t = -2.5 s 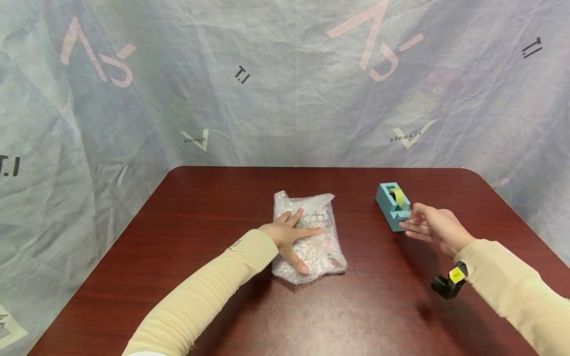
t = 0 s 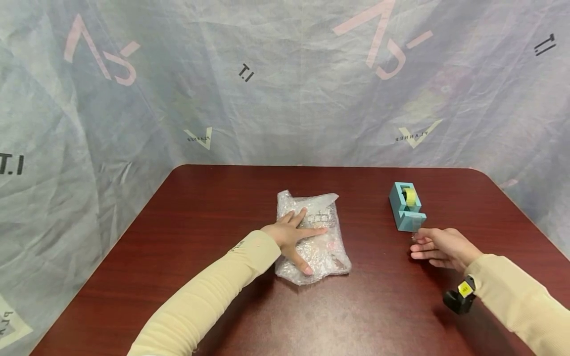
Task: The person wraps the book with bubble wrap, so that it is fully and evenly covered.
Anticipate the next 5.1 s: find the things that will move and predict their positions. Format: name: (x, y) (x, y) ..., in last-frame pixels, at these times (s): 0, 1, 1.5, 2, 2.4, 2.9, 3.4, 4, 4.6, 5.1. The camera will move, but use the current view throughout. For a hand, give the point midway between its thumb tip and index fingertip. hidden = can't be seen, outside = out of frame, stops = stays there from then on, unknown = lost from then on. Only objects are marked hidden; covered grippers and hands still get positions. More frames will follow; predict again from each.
strip of clear tape: (416, 234) (413, 234) (413, 235) (399, 237) (400, 243) (378, 230) (343, 218) (318, 213) (314, 211) (313, 209)
right hand: (416, 238) (416, 236) (416, 237) (407, 242) (406, 243) (380, 234) (345, 224) (319, 211) (316, 209) (314, 207)

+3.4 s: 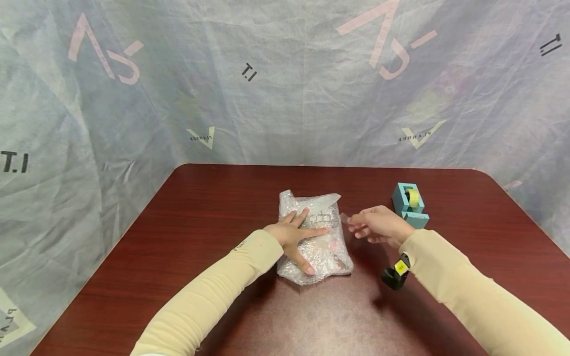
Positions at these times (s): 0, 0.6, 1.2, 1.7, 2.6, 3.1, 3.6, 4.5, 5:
strip of clear tape: (345, 219) (320, 213) (316, 211) (315, 209) (315, 211) (316, 218) stops
right hand: (348, 224) (321, 211) (318, 209) (316, 207) (316, 208) (319, 215) (319, 222) stops

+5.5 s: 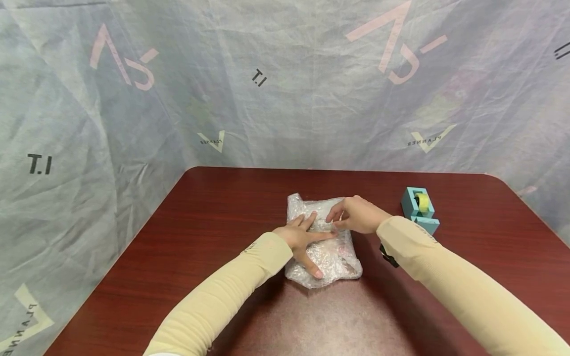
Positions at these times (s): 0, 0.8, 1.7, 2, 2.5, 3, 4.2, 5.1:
strip of clear tape: (330, 224) (326, 226) (328, 227) (328, 227) (327, 227) (329, 222) (323, 218) (318, 226)
right hand: (332, 227) (330, 231) (331, 233) (336, 231) (327, 231) (330, 221) (324, 216) (317, 229)

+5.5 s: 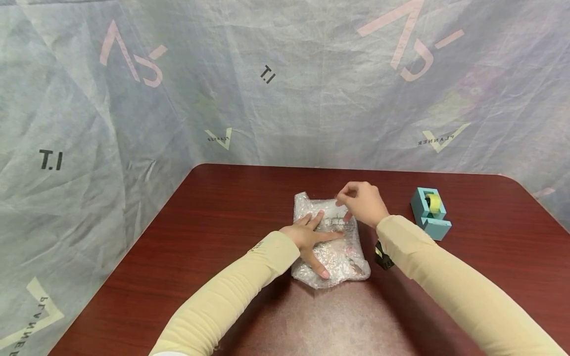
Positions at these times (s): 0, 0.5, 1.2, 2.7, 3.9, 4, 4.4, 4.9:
strip of clear tape: (337, 209) (326, 218) (325, 224) stops
right hand: (339, 198) (327, 216) (325, 229) (332, 229) (335, 233) (336, 232) (334, 231) (336, 226)

